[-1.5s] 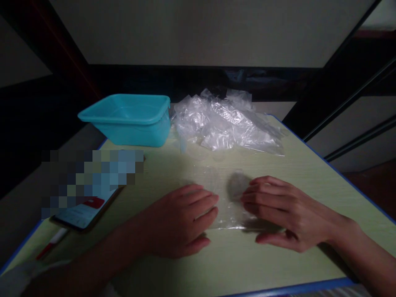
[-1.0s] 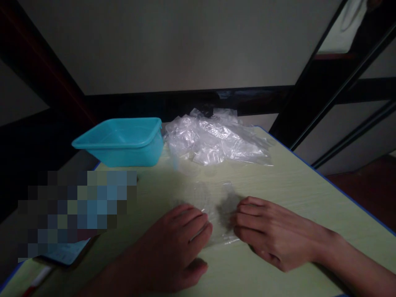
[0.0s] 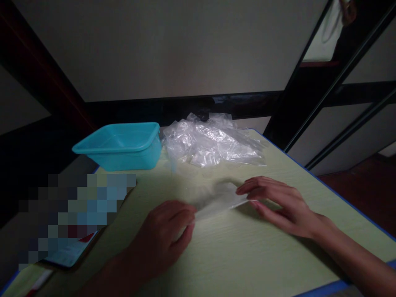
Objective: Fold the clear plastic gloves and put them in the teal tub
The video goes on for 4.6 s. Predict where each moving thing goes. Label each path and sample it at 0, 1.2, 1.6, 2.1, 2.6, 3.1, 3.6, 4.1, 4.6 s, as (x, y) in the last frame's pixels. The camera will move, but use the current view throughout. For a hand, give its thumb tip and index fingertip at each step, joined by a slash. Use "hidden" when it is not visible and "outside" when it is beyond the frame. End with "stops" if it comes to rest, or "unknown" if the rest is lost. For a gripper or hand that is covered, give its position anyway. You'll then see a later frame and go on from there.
clear plastic glove: (215, 203) (208, 218) (207, 219) (208, 219) (208, 221) (198, 227) (209, 246) (214, 228) (217, 228)
left hand: (189, 221)/(197, 225) (186, 192)/(183, 200) (186, 193)/(182, 198) (188, 193)/(181, 198) (192, 201)/(183, 199) (179, 195)/(171, 180) (202, 205)/(198, 183) (182, 196)/(186, 189) (194, 227)/(202, 205)
right hand: (251, 204)/(246, 208) (228, 183)/(236, 191) (227, 185)/(236, 193) (229, 181)/(237, 194) (227, 188)/(229, 183) (224, 211)/(224, 199) (219, 214)/(224, 199) (228, 195)/(235, 184) (236, 189)/(234, 185)

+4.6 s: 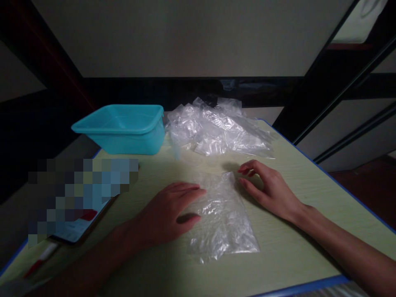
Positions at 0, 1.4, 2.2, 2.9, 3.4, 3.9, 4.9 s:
left hand: (196, 214)/(206, 194) (196, 217)/(208, 192) (193, 208)/(205, 186) (202, 216)/(209, 188) (208, 225)/(206, 187) (207, 225)/(205, 186) (211, 236)/(213, 193)
right hand: (243, 180)/(241, 176) (240, 270)/(205, 217) (242, 268)/(208, 219) (232, 233)/(214, 193) (234, 238)/(214, 192) (238, 230)/(217, 185) (247, 258)/(217, 195)

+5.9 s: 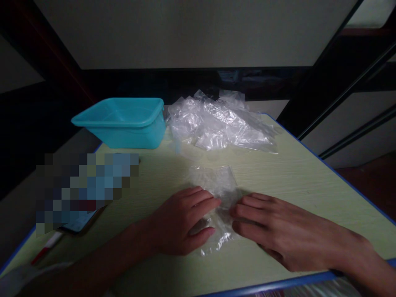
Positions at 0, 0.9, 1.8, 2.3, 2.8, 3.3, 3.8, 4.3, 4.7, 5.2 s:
clear plastic glove: (222, 210) (216, 208) (210, 182) (210, 178) (212, 181) (210, 181) (209, 194) stops
left hand: (214, 225)/(221, 206) (191, 193)/(197, 195) (183, 185)/(189, 175) (186, 192)/(185, 167) (188, 192)/(185, 165) (190, 191)/(188, 167) (185, 174)/(183, 176) (185, 176)/(183, 182) (182, 179)/(181, 185) (185, 177)/(183, 185)
right hand: (248, 238)/(238, 238) (245, 210)/(231, 209) (231, 181)/(239, 191) (233, 177)/(235, 163) (234, 177)/(235, 160) (224, 207)/(217, 169) (227, 222)/(214, 178) (227, 223)/(215, 179) (226, 221)/(215, 176) unknown

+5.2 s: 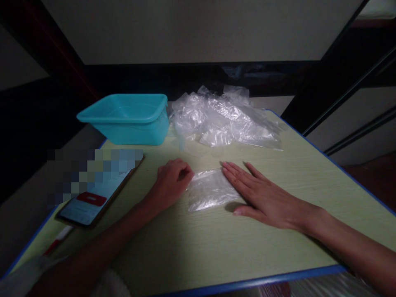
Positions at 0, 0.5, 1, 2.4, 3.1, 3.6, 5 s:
clear plastic glove: (214, 189) (214, 191) (214, 192) (215, 193) (216, 193) (215, 193) (218, 198)
left hand: (190, 173)/(188, 180) (190, 177)/(187, 182) (189, 183)/(191, 178) (192, 179)/(197, 175) (194, 180)/(195, 177) stops

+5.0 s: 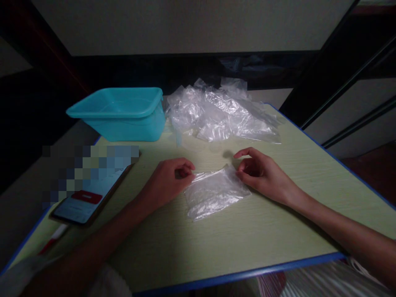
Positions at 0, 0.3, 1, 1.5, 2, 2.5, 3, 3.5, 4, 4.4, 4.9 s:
left hand: (193, 176)/(194, 174) (194, 176)/(196, 175) (191, 178)/(197, 174) (192, 176)/(197, 169) (191, 179)/(196, 166) (189, 179)/(194, 180) (184, 180)/(194, 188) (185, 182)/(193, 184) (190, 176)/(195, 179) (187, 174)/(185, 183) (185, 176)/(194, 177)
right hand: (235, 174)/(234, 160) (236, 176)/(231, 164) (237, 188)/(216, 171) (224, 203)/(212, 171) (223, 204)/(213, 172) unknown

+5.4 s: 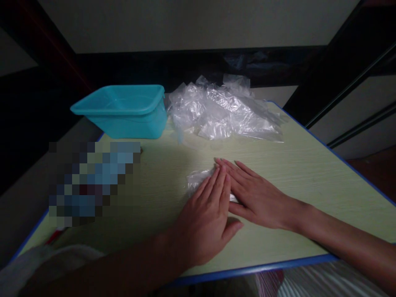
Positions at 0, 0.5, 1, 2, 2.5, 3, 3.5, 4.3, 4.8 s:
clear plastic glove: (214, 186) (218, 187) (218, 186) (222, 181) (240, 182) (239, 202) (221, 200) (199, 173) (197, 175)
left hand: (243, 223)/(232, 180) (235, 220)/(216, 177) (221, 217)/(205, 177) (219, 216)/(219, 178) (219, 195)/(226, 206) (212, 203)/(205, 213) (220, 197)/(222, 204) (198, 163)/(198, 175) (193, 161)/(202, 160)
right hand: (219, 205)/(214, 170) (219, 206)/(216, 167) (227, 208)/(222, 163) (249, 182)/(236, 180) (261, 159)/(263, 163) (240, 167)/(241, 174) (218, 167)/(223, 173) (219, 162)/(200, 156) (219, 155)/(223, 163)

